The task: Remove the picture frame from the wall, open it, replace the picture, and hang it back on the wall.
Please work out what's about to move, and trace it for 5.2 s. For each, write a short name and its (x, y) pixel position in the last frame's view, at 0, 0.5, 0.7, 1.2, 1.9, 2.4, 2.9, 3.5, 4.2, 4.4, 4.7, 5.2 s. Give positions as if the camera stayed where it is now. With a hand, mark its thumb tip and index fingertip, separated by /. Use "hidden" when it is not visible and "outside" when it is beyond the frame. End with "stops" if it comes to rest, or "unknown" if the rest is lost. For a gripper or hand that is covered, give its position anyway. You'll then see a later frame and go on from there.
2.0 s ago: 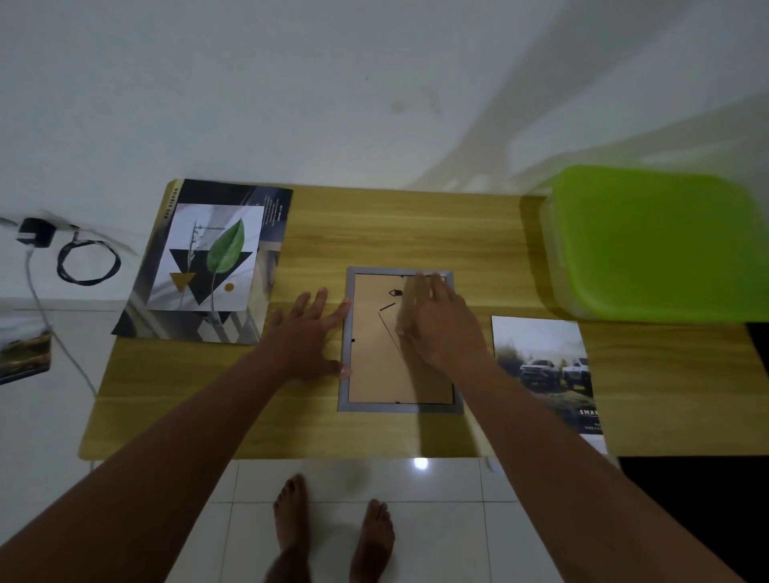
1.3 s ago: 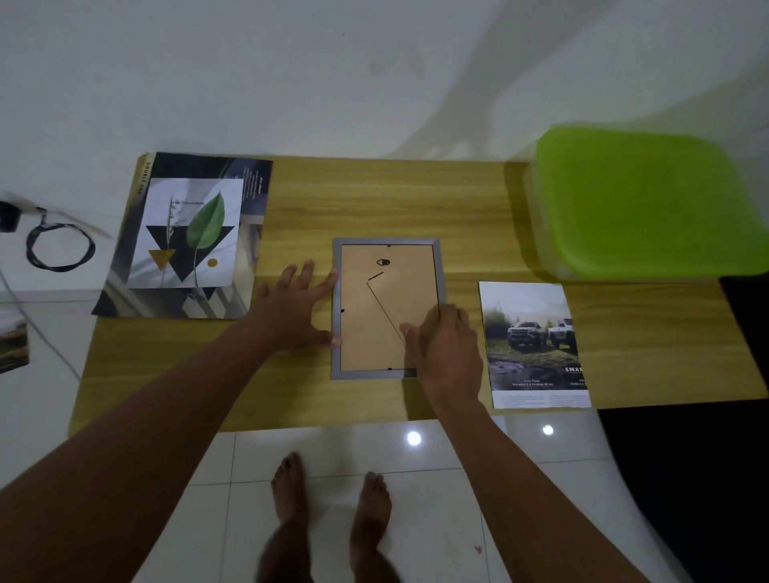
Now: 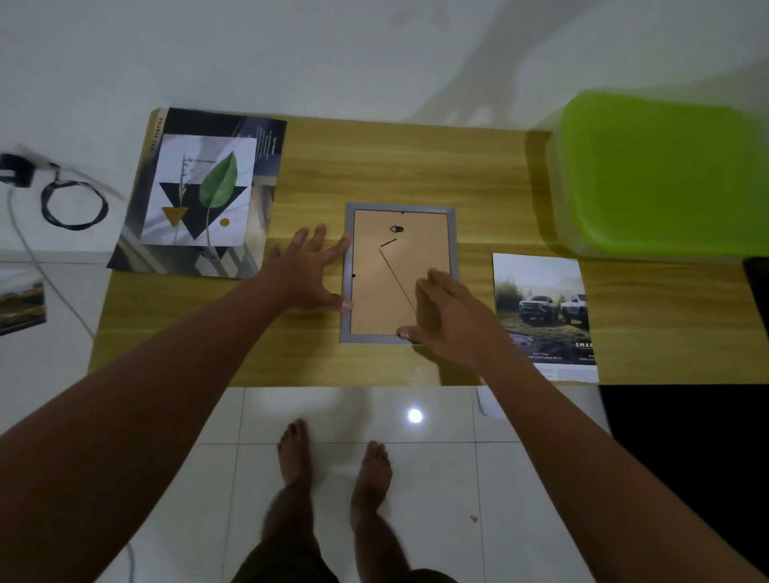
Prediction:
small gray picture frame with article: (400, 274) (400, 273) (400, 273) (403, 276) (420, 210) (437, 186) outside hidden hidden hidden hidden hidden
left hand: (351, 307)/(348, 232) (351, 307)/(348, 232) (351, 307)/(347, 231) (355, 294)/(344, 250) (393, 232)/(385, 171) (425, 222)/(457, 164) outside unknown
right hand: (399, 331)/(423, 274) (394, 333)/(416, 287) (395, 333)/(417, 284) (442, 306)/(451, 275) (439, 202)/(443, 188) (527, 174)/(536, 91) outside unknown

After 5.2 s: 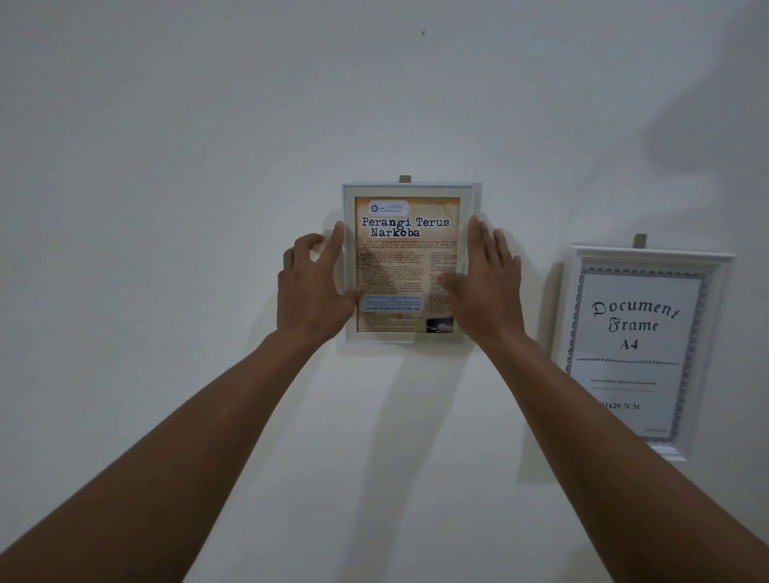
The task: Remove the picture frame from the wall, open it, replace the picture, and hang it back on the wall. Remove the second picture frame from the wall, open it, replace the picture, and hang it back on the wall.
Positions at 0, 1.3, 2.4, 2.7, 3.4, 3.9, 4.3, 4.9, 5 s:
small gray picture frame with article: (407, 264) (405, 266) (391, 269) (391, 269) (391, 269) (391, 269) hidden hidden hidden
white A4 picture frame: (631, 353) (631, 353) (631, 353) (634, 353) (655, 411) outside outside outside outside
Document Frame A4 paper insert: (630, 355) (630, 355) (630, 355) (634, 356) (656, 411) outside outside outside outside
left hand: (361, 288)/(334, 220) (375, 299)/(334, 218) (596, 355)/(567, 309) (578, 373)/(566, 320) (591, 433)/(573, 352) outside outside outside outside
right hand: (444, 271)/(479, 218) (457, 273)/(482, 223) (679, 339)/(713, 285) (698, 367)/(744, 314) (757, 432)/outside outside outside outside outside

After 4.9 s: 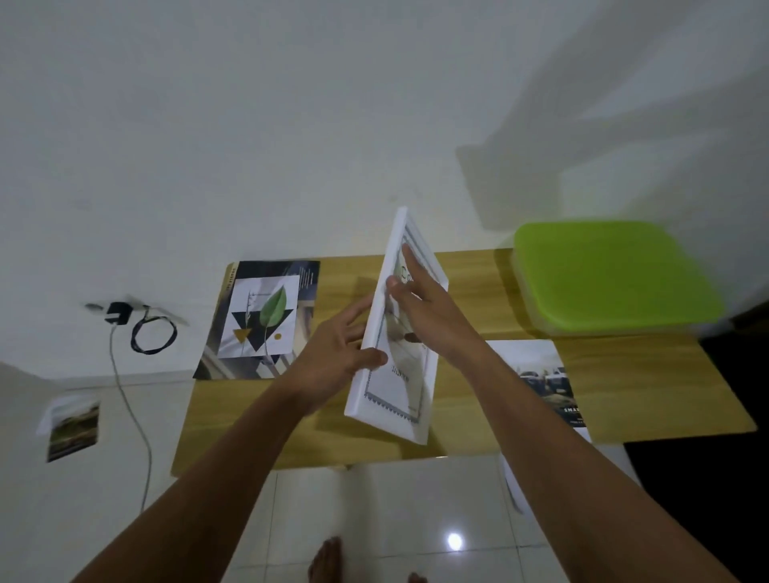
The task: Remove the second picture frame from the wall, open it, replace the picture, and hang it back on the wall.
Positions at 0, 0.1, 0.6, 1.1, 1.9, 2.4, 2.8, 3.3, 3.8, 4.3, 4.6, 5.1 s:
white A4 picture frame: (399, 331) (403, 328) (421, 319) (408, 369) (408, 365) (407, 361) (409, 362) (411, 362) (411, 364) (409, 363) stops
brown backing board with barcode sticker: hidden hidden (412, 325) (408, 370) (408, 364) (407, 360) (408, 360) (409, 359) (408, 359) stops
left hand: (385, 361)/(385, 298) (395, 360)/(393, 296) (405, 356)/(408, 309) (361, 386)/(355, 360) (372, 376)/(353, 345) (355, 372)/(351, 351) (351, 338)/(349, 310) (355, 339)/(352, 307) (359, 330)/(352, 314) (353, 329)/(351, 315) (354, 328)/(354, 313) (353, 331)/(349, 303)
right hand: (389, 273)/(405, 240) (383, 275)/(406, 234) (434, 283)/(450, 237) (458, 347)/(460, 305) (437, 364)/(448, 335) (426, 353)/(431, 329) (403, 307)/(400, 302) (409, 299)/(409, 300) (407, 298)/(406, 295) (422, 313)/(441, 307) (422, 316)/(442, 291) (427, 326)/(440, 302)

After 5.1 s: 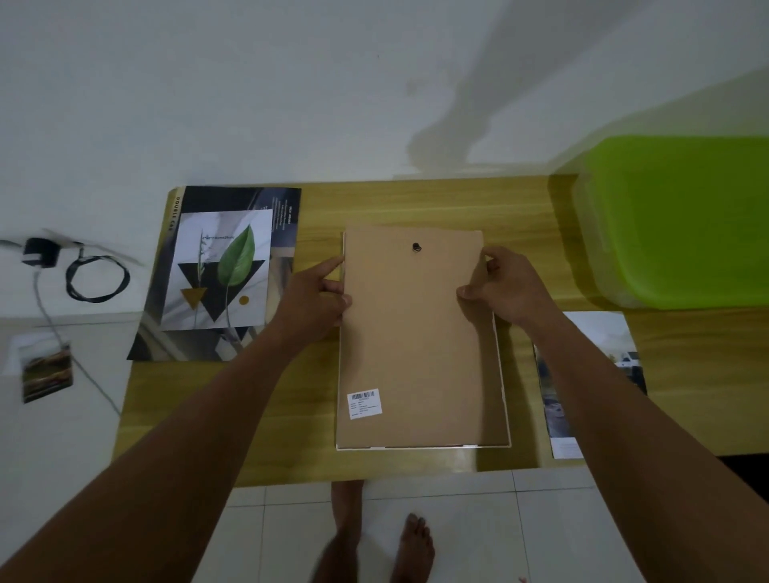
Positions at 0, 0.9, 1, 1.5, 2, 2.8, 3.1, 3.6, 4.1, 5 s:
brown backing board with barcode sticker: (418, 335) (410, 320) (412, 321) (411, 322) (412, 308) (471, 299) (611, 282) (686, 247) (693, 237) (693, 236)
left hand: (349, 300)/(343, 257) (338, 298)/(338, 249) (342, 301)/(338, 253) (345, 296)/(343, 251) (337, 281)/(338, 241) (388, 306)/(384, 232) (526, 279)/(521, 201) (636, 256)/(606, 195) (644, 239)/(624, 188) (372, 387)/(337, 323)
right hand: (454, 292)/(472, 255) (459, 286)/(475, 240) (456, 289)/(473, 245) (479, 294)/(479, 260) (467, 292)/(476, 267) (540, 308)/(576, 251) (686, 290)/(722, 242) (751, 243)/outside (767, 239)/outside (434, 383)/(470, 317)

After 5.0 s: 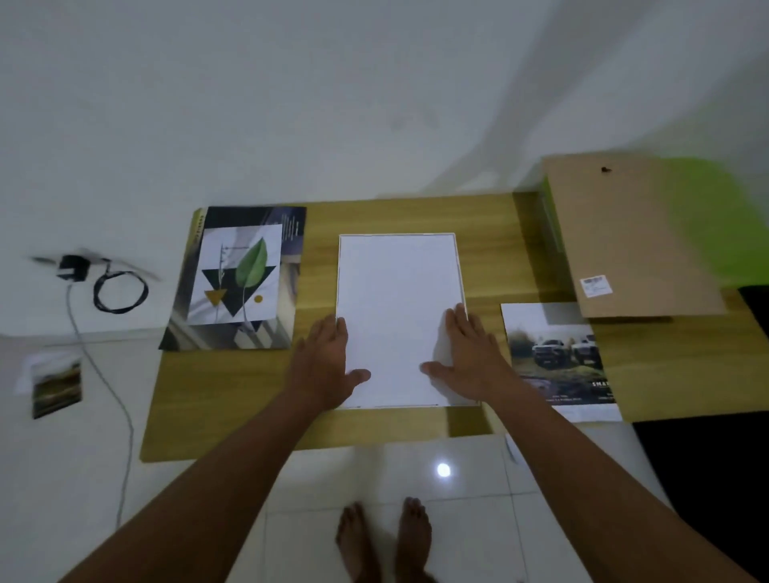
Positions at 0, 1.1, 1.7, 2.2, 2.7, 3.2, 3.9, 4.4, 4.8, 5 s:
Document Frame A4 paper insert: (401, 319) (396, 321) (397, 321) (416, 329) (429, 312) (479, 377) (554, 412) (554, 403) (552, 396) (553, 394)
left hand: (369, 366)/(338, 315) (353, 360)/(332, 325) (347, 345)/(340, 318) (379, 352)/(374, 326) (381, 313)/(383, 307) (424, 378)/(415, 349) (504, 409)/(499, 379) (526, 409)/(509, 366) (524, 399)/(507, 355) (524, 401)/(506, 358)
right hand: (421, 362)/(450, 307) (437, 321)/(458, 289) (448, 319)/(462, 288) (376, 283)/(401, 271) (441, 284)/(439, 228) (554, 385)/(556, 332) (626, 400)/(619, 376) (602, 398)/(602, 379) (597, 391)/(600, 369) (600, 389)/(601, 369)

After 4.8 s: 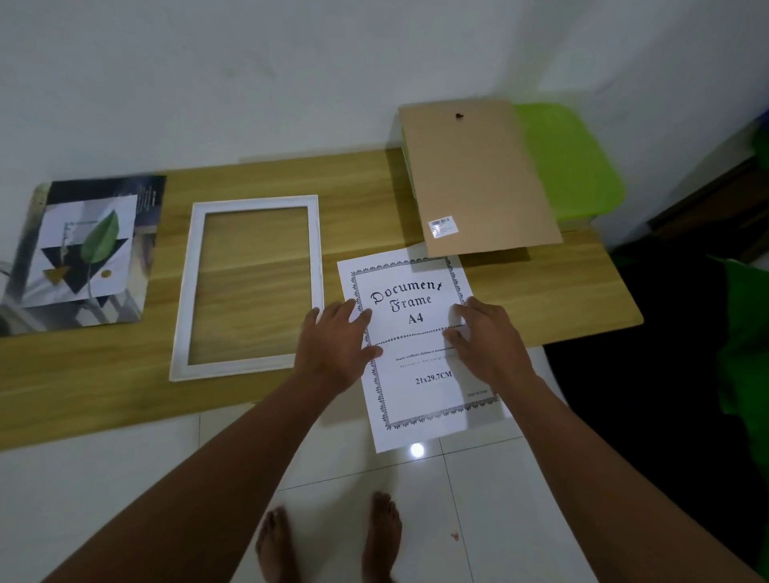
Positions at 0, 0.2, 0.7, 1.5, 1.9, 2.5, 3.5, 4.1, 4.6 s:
green leaf art print: (81, 250) (81, 250) (81, 250) (81, 250) (76, 248) (78, 231) (82, 223) (42, 227) (42, 227)
dark car brochure page: (82, 255) (82, 255) (82, 255) (82, 255) (87, 253) (85, 286) (81, 368) (88, 372) (64, 368)
left hand: (379, 343)/(366, 304) (379, 345)/(365, 307) (382, 336)/(366, 299) (56, 282)/(60, 267) (65, 280)/(76, 251) (66, 260)/(76, 235) (76, 252)/(81, 228) (9, 359)/outside outside
right hand: (449, 328)/(457, 308) (453, 326)/(458, 308) (452, 317)/(458, 294) (112, 275)/(122, 244) (92, 307)/(104, 260) (71, 349)/(92, 309) (23, 412)/(75, 364) (62, 401)/(89, 353) (40, 394)/(76, 375)

